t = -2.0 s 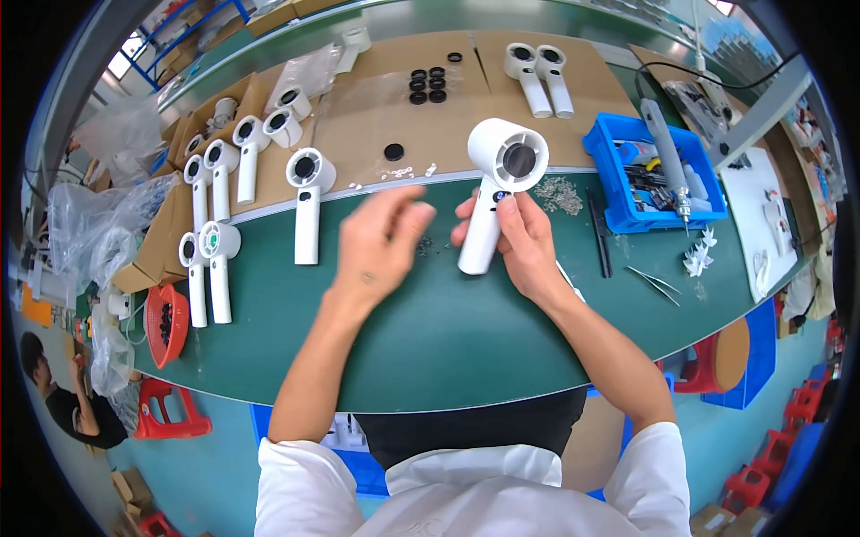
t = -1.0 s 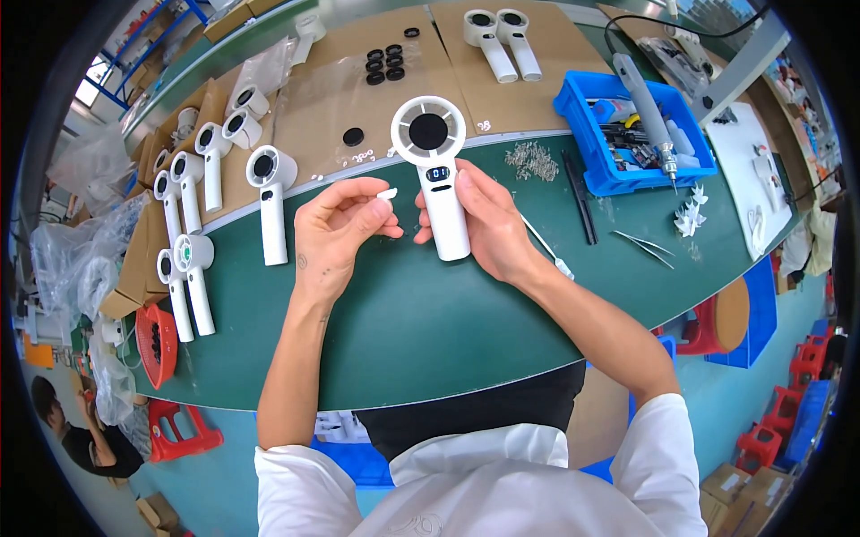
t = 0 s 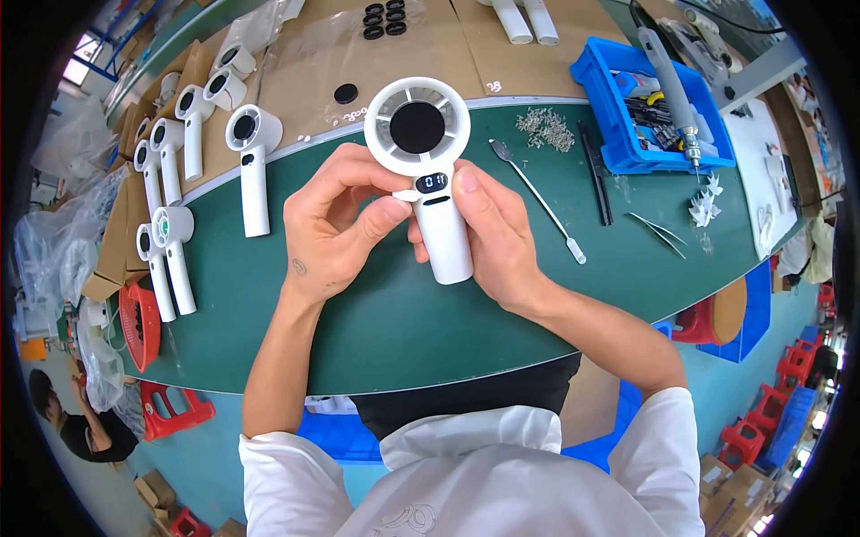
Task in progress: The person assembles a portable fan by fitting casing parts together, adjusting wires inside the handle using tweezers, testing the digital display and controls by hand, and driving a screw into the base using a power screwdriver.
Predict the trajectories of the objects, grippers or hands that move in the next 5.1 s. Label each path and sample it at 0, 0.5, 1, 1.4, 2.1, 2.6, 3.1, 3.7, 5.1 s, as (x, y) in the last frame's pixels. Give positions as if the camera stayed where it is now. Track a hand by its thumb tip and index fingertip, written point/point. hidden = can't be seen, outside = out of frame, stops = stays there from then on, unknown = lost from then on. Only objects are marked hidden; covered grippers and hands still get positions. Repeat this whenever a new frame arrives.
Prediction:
small white button cap: (406, 196) (410, 195) (418, 198) (428, 200) (431, 194) (431, 196) (431, 194) hidden hidden
left hand: (403, 205)/(404, 181) (406, 211)/(397, 183) (404, 211)/(401, 190) (415, 212)/(414, 196) (417, 208)/(415, 197) (421, 214)/(416, 198) (424, 210)/(414, 188) (422, 195)/(411, 163) (414, 188)/(419, 169)
right hand: (470, 167)/(417, 185) (467, 169)/(415, 186) (469, 165)/(418, 174) (466, 166)/(415, 178) (443, 184)/(407, 171) (451, 178)/(409, 170) (446, 184)/(410, 169) (443, 191)/(410, 160) (425, 193)/(416, 160)

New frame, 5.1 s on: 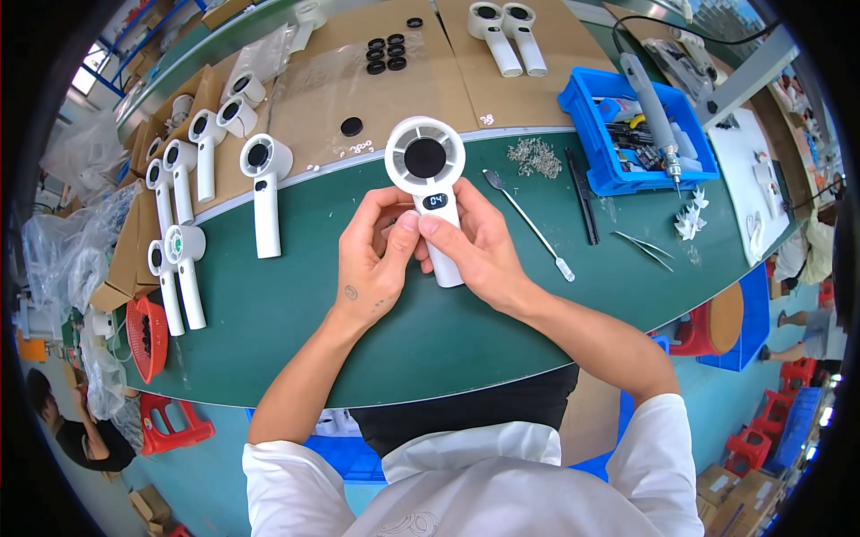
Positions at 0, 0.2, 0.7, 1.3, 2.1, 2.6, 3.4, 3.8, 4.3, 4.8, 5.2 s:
white handheld fan: (435, 199) (433, 199) (430, 197) (427, 197) (426, 198) (426, 198) (444, 168) (470, 147) (421, 215) (427, 217) (430, 220)
right hand: (424, 219)/(416, 190) (422, 220)/(414, 190) (432, 215)/(413, 190) (434, 216)/(410, 193) (432, 217)/(409, 194) (430, 217)/(409, 192) (472, 164)/(420, 167) (503, 144)/(448, 145) (438, 230)/(407, 233) (431, 232)/(410, 218) (437, 234)/(412, 219)

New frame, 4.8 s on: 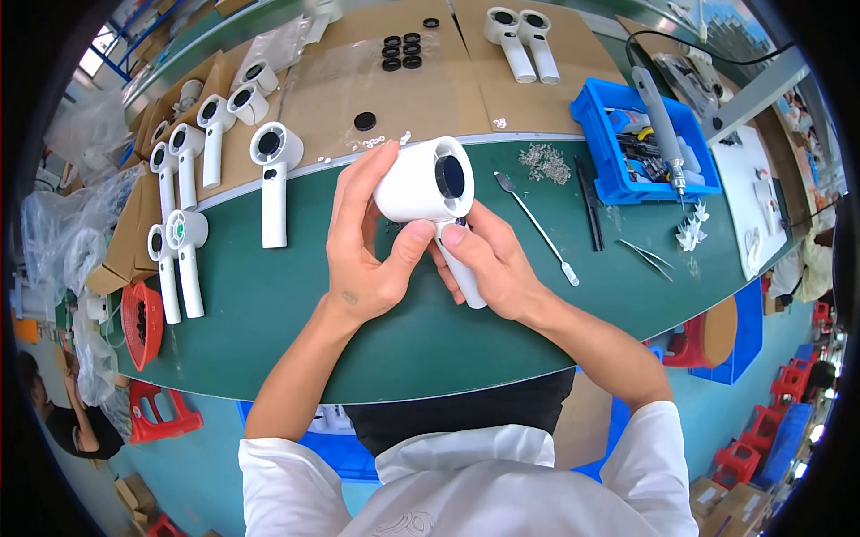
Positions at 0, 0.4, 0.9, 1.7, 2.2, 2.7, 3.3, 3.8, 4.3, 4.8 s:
white handheld fan: (441, 215) (445, 217) (445, 219) (444, 174) (447, 176) (393, 120) (370, 222) (375, 237) (400, 246) (412, 269)
gray power screwdriver: (658, 122) (658, 122) (658, 122) (658, 122) (658, 122) (658, 122) (675, 106) (620, 141) (663, 142) (674, 218)
left hand: (427, 225)/(392, 145) (425, 226)/(386, 147) (429, 229)/(393, 150) (453, 240)/(460, 207) (453, 238)/(459, 214) (358, 186)/(354, 178) (327, 155)/(346, 147) (415, 234)/(396, 234) (441, 245)/(425, 238) (475, 267)/(457, 256)
right hand: (445, 230)/(422, 215) (451, 231)/(424, 216) (449, 231)/(423, 219) (452, 209)/(437, 164) (455, 204)/(435, 183) (619, 133)/(625, 124) (688, 88)/(654, 60) (669, 148)/(573, 104) (718, 153)/(612, 76) (754, 213)/(718, 148)

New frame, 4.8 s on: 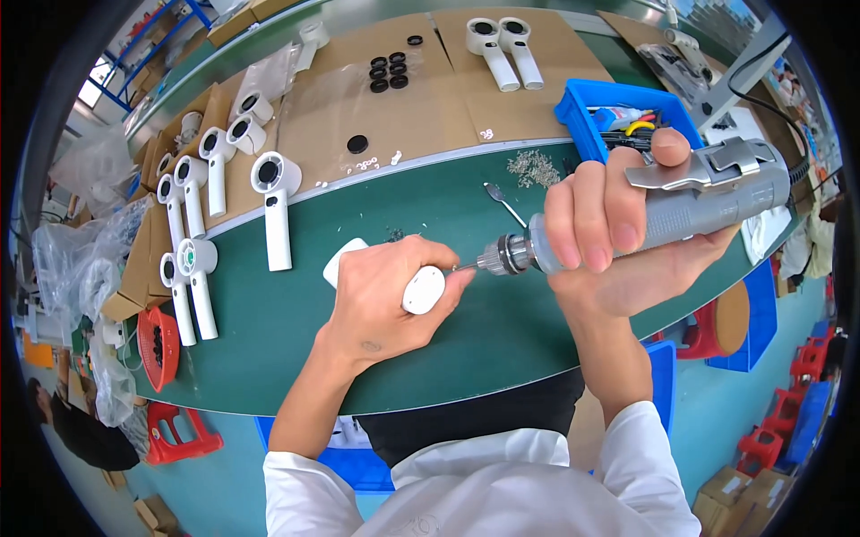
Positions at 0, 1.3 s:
gray power screwdriver: (645, 212) (651, 238)
right hand: (736, 195)/(677, 136) (757, 243)/(681, 202)

